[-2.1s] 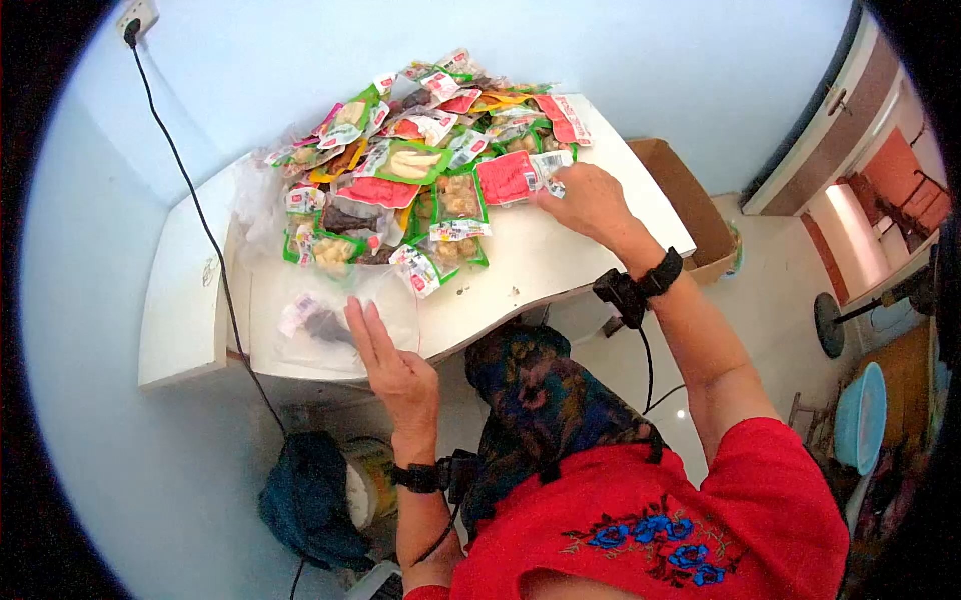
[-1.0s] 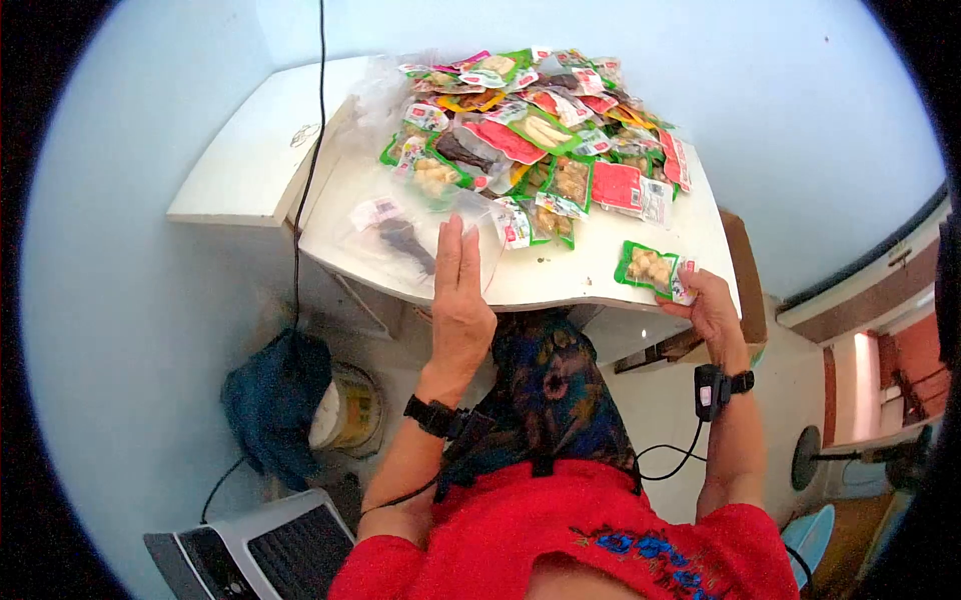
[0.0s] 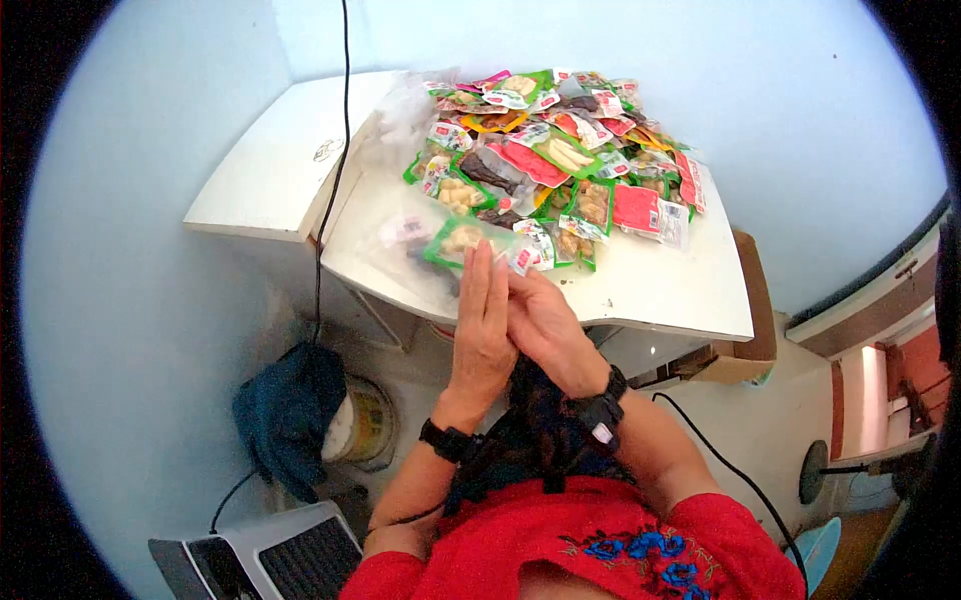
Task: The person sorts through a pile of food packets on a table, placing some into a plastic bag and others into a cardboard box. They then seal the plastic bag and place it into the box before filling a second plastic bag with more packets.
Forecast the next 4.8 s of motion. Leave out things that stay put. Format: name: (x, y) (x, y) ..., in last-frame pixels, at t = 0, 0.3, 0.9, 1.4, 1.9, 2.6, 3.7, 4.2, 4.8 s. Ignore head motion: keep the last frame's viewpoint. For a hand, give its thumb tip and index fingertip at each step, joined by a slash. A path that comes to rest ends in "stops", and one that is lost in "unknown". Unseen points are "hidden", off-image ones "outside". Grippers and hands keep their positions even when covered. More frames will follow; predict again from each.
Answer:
green snack packet with pale pieces: (473, 244) (453, 242) (425, 243) (414, 246) stops
green snack packet with tan pieces: (590, 208) (590, 208) (590, 208) (590, 208) (590, 208) (595, 198) (543, 307) (460, 240) (441, 231)
left hand: (508, 303)/(501, 256) (505, 300)/(485, 255) (501, 301)/(498, 251) (501, 301)/(496, 250) (489, 309)/(502, 251) (489, 310)/(500, 253) (495, 304)/(502, 248) (492, 305)/(497, 253) (502, 297)/(500, 253)
right hand: (505, 263)/(496, 251) (475, 259)/(466, 253) (464, 256)/(461, 258) (482, 267)/(481, 268) (583, 228)/(605, 203) (584, 217)/(596, 201) (565, 295)/(552, 290) (496, 251)/(481, 246) (475, 255)/(465, 266)

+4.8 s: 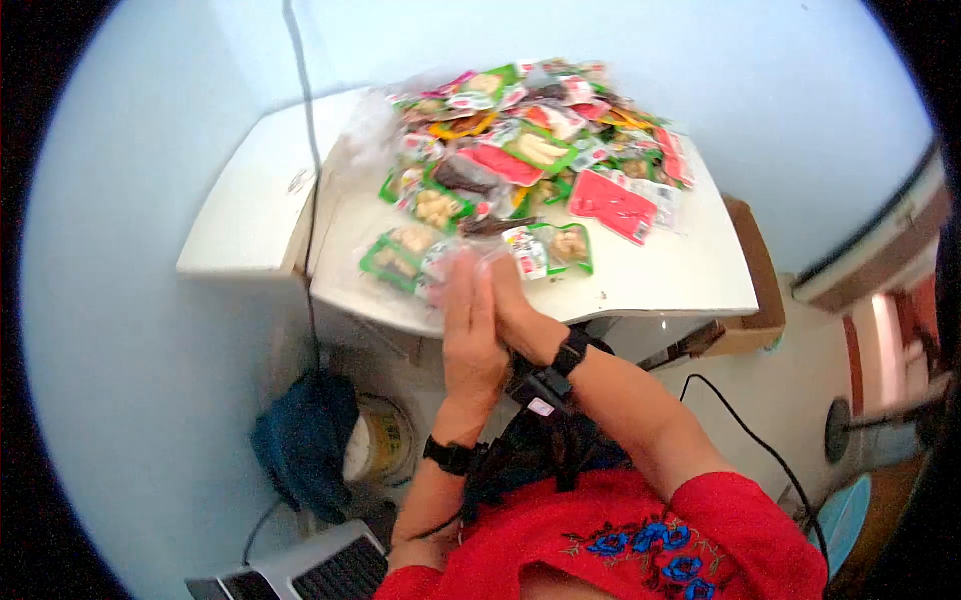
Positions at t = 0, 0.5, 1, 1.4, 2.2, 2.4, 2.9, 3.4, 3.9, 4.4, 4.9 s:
clear zip plastic bag: (413, 267) (428, 267) (430, 269) (419, 270) (417, 269) (413, 269) (414, 266) (431, 272) (434, 271) (602, 384) (633, 375)
red snack packet: (613, 204) (610, 203) (624, 209) (584, 280) (451, 262) (436, 252) (419, 239) (425, 238) (425, 238) hidden hidden
left hand: (488, 307)/(478, 264) (474, 324)/(485, 264) (476, 324)/(489, 268) (479, 321)/(484, 261) (488, 317)/(480, 268) (486, 318)/(479, 270) (489, 322)/(488, 273) (462, 360)/(449, 318) (439, 319)/(449, 298) (497, 360)/(509, 353) (579, 366)/(578, 360)
right hand: (459, 266)/(451, 278) (628, 212)/(649, 202) (638, 224)/(654, 218) (623, 292)/(617, 279) (499, 277)/(477, 266) (483, 272)/(466, 263) (464, 252)/(442, 246) (535, 259)/(529, 240) (517, 269)/(511, 254) (671, 321)/(665, 320) (688, 351)/(683, 350)

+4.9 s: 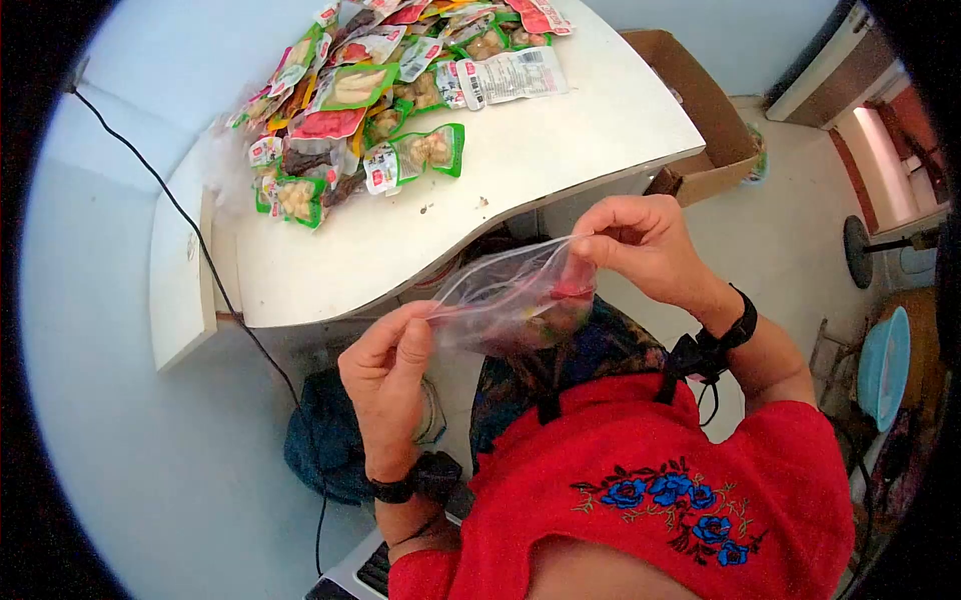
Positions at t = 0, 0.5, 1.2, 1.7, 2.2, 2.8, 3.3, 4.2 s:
clear zip plastic bag: (514, 300) (531, 294) (541, 316) (509, 332) (543, 334) (546, 336) (530, 336) (584, 285)
left hand: (424, 321)/(435, 308) (511, 302)/(488, 241) (515, 312)/(512, 300) (421, 346)/(414, 339) (520, 340)/(512, 320) (523, 363)/(517, 353) (498, 301)/(492, 303) (541, 246)/(547, 256)
right hand: (577, 247)/(573, 247) (590, 258)/(592, 261) (571, 301)/(568, 290) (585, 307)/(583, 298) (571, 322)/(569, 313) (586, 354)/(572, 324) (573, 349)/(559, 340) (636, 261)/(624, 235)

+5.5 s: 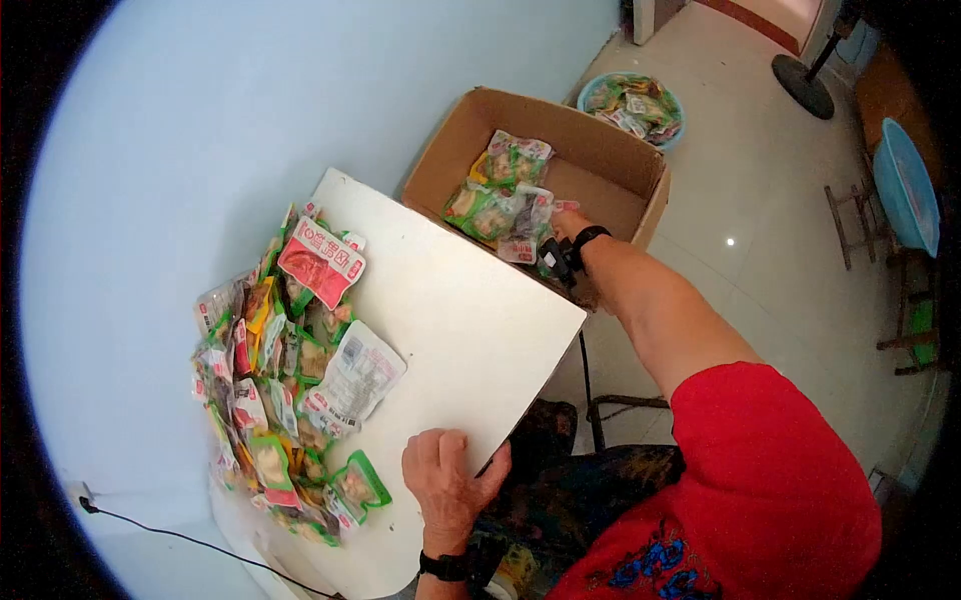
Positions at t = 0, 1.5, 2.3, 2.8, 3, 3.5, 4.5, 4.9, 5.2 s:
clear zip plastic bag: hidden hidden (248, 541) (237, 545) (237, 556) (245, 590) (399, 598) (421, 595) outside
left hand: (496, 446)/(463, 445) (495, 455)/(454, 451) (278, 546)/(264, 553) (255, 556)/(257, 556) (256, 572)/(262, 571) outside outside (400, 597)/(400, 591) outside/(371, 598)
right hand: (546, 225)/(549, 223) (462, 172)/(456, 152) (420, 419)/(409, 406) (417, 415)/(411, 403) (415, 416)/(411, 402) (418, 411)/(414, 397) (400, 552)/(395, 543) (422, 576)/(421, 567) (437, 566)/(434, 554)

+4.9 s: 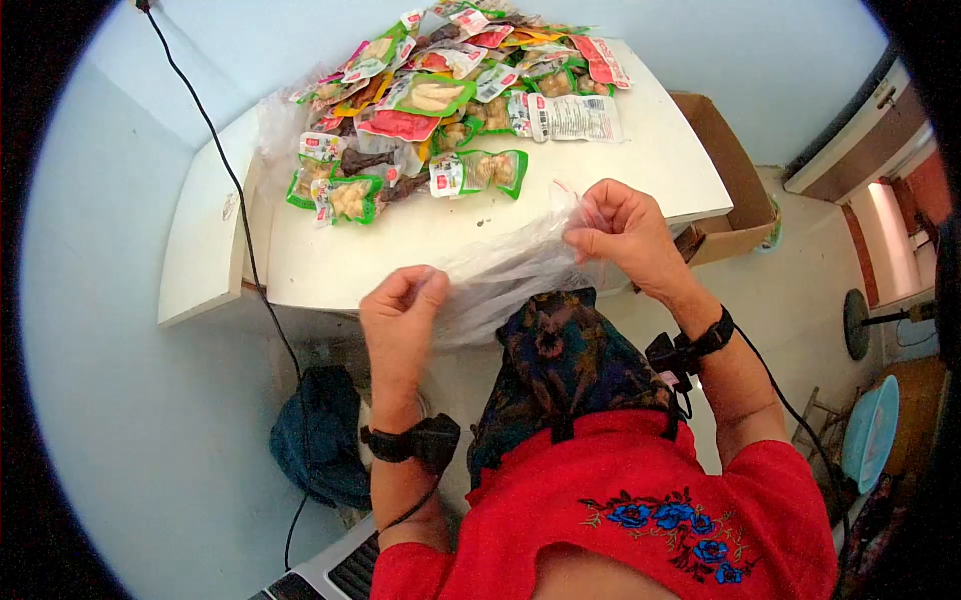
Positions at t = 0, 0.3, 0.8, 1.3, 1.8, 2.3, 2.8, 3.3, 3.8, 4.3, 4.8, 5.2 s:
clear zip plastic bag: (508, 273) (492, 284) (477, 290) (478, 211) (478, 242) (445, 275) (388, 267) (354, 262) (355, 262) (359, 261) (335, 256) (328, 262)
left hand: (439, 281)/(440, 278) (403, 261)/(405, 256) (361, 249)/(355, 234) (420, 264)/(439, 270) (365, 298)/(388, 312) (347, 250)/(353, 249) (296, 232)/(293, 234) (438, 268)/(417, 258) (433, 257)/(416, 258) (440, 259)/(424, 258) (363, 253)/(356, 242) (380, 261)/(373, 248)
right hand: (569, 234)/(580, 224) (572, 247)/(582, 233) (577, 255)/(571, 249) (581, 208)/(575, 205) (579, 203)/(572, 204) (536, 242)/(533, 238) (465, 226)/(470, 233) (415, 224)/(432, 230) (430, 232)/(434, 233) (436, 232)/(435, 233) (430, 239)/(436, 230) (417, 277)/(396, 259)

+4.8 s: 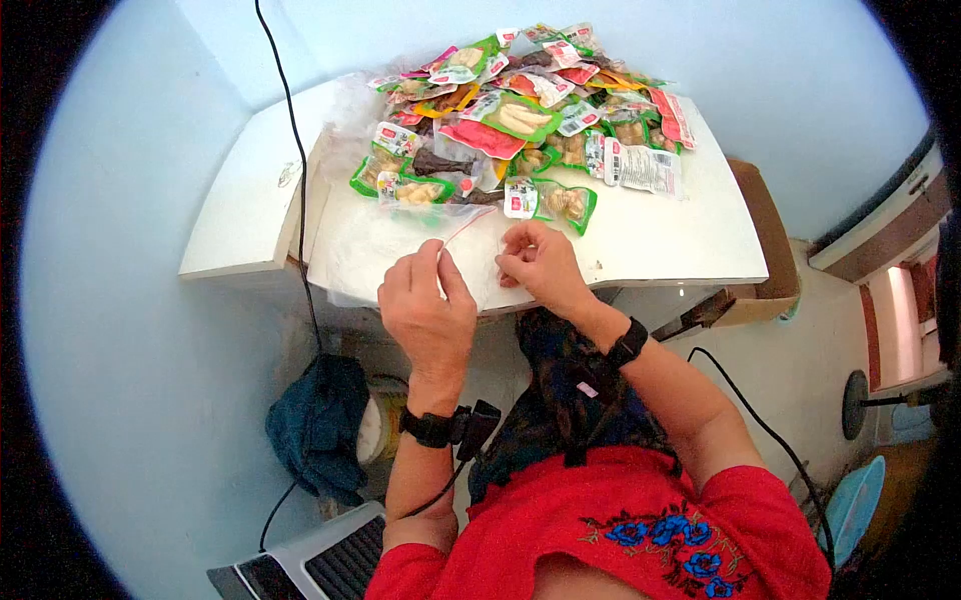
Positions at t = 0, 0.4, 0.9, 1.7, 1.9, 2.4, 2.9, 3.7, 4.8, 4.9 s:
clear zip plastic bag: (405, 252) (398, 257) (381, 263) (360, 274) (352, 268) (403, 235) (406, 229) (416, 230) (422, 236) (417, 239)
green snack packet with cream chunks: (416, 190) (416, 190) (416, 190) (410, 200) (437, 204) (624, 225) (619, 220) (617, 242) (432, 246) (422, 247)
left hand: (439, 256)/(435, 243) (452, 268)/(449, 253) (439, 300)/(444, 266) (403, 312)/(395, 260) (399, 309)/(390, 253) (454, 267)/(451, 218) (452, 277)/(451, 220) (461, 282)/(459, 222) (494, 285)/(479, 233) (497, 286)/(481, 236)
right hand: (498, 256)/(504, 249) (481, 291)/(466, 269) (459, 285)/(433, 261) (439, 222)/(417, 190) (460, 229)/(444, 187) (642, 240)/(652, 233) (658, 246)/(640, 209) (648, 249)/(659, 224) (474, 246)/(473, 240) (465, 246)/(458, 243)

